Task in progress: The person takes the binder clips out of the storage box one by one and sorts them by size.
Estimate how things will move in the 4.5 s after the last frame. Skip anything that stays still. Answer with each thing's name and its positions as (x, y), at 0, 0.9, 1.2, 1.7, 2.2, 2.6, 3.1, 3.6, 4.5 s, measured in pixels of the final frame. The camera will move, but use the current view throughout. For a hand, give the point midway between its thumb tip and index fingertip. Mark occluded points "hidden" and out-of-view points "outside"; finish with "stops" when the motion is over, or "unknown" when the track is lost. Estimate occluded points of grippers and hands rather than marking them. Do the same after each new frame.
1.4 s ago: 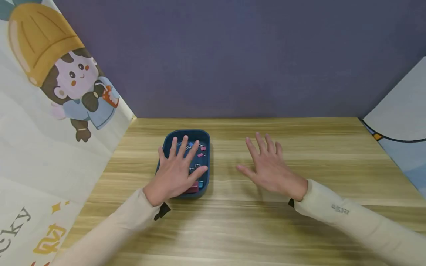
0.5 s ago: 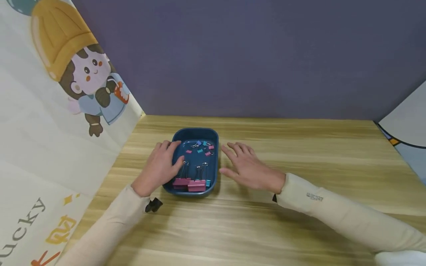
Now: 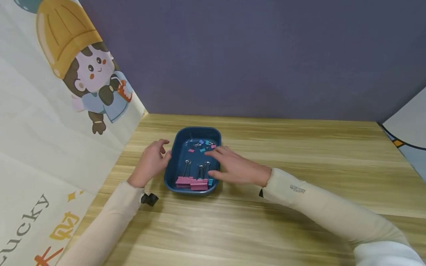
large pink binder clip: (199, 185) (199, 185) (199, 182) (200, 182) (200, 181) (203, 173) (214, 158) (232, 149) (244, 148)
left hand: (170, 147) (175, 149) (175, 150) (175, 150) (175, 150) (175, 150) (175, 150) (176, 150) (181, 149)
right hand: (208, 165) (201, 181) (202, 183) (204, 184) (204, 183) (205, 174) (217, 160) (235, 152) (247, 150)

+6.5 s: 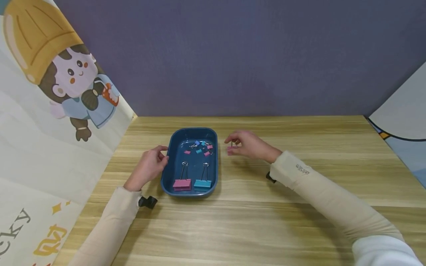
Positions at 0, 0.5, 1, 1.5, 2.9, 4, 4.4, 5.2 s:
large pink binder clip: (182, 184) (182, 184) (182, 184) (182, 184) (181, 182) (188, 172) (193, 164) (226, 149)
right hand: (228, 148) (216, 154) (198, 163) (190, 175) (186, 185) (194, 175) (200, 166) (233, 151)

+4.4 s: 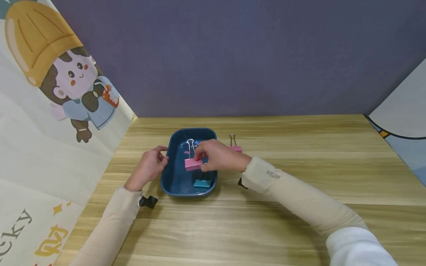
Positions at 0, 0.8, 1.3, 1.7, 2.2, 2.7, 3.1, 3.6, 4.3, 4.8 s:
large pink binder clip: (193, 164) (226, 149) (240, 147) (248, 145) (250, 147) (250, 149) stops
right hand: (200, 166) (232, 151) (246, 148) (253, 147) (255, 149) (255, 150) (254, 151) (253, 151) (250, 144) (242, 149)

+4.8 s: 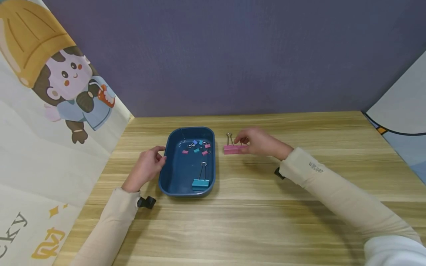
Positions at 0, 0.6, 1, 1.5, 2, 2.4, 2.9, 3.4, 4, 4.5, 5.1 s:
large teal binder clip: (200, 183) (200, 183) (200, 183) (200, 183) (200, 183) (200, 183) (197, 183) (197, 183) (197, 181) (196, 175) (205, 162)
right hand: (239, 148) (226, 155) (215, 161) (204, 168) (197, 175) (195, 180) (197, 183) (198, 185) (198, 184) (197, 178) (207, 163)

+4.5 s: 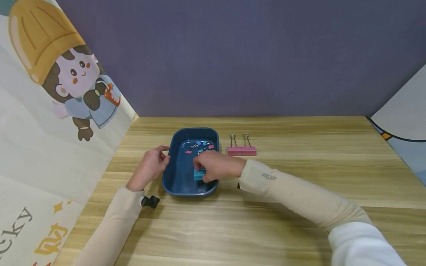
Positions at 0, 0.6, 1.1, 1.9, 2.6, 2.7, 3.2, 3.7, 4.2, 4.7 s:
large teal binder clip: (200, 175) (210, 162) (221, 155) (245, 147) (259, 147) (263, 148) (270, 149) (267, 152) stops
right hand: (201, 178) (211, 164) (222, 157) (245, 149) (258, 151) (262, 150) (270, 152) (266, 153) (264, 153) (262, 145)

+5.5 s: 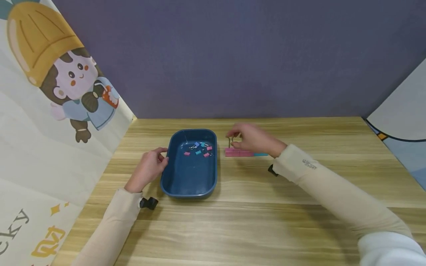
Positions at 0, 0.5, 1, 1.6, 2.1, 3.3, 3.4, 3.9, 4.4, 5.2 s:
small teal binder clip: (198, 152) (198, 152) (198, 152) (198, 152) hidden hidden hidden (208, 143) (211, 154) (225, 162)
left hand: (168, 155) (168, 156) (168, 155) (169, 155) (169, 155) (169, 155) (170, 155) (178, 151) (170, 159) (166, 158)
right hand: (230, 142) (213, 146) (201, 152) (195, 156) (196, 155) (198, 159) (198, 159) (207, 146) (212, 156) (226, 165)

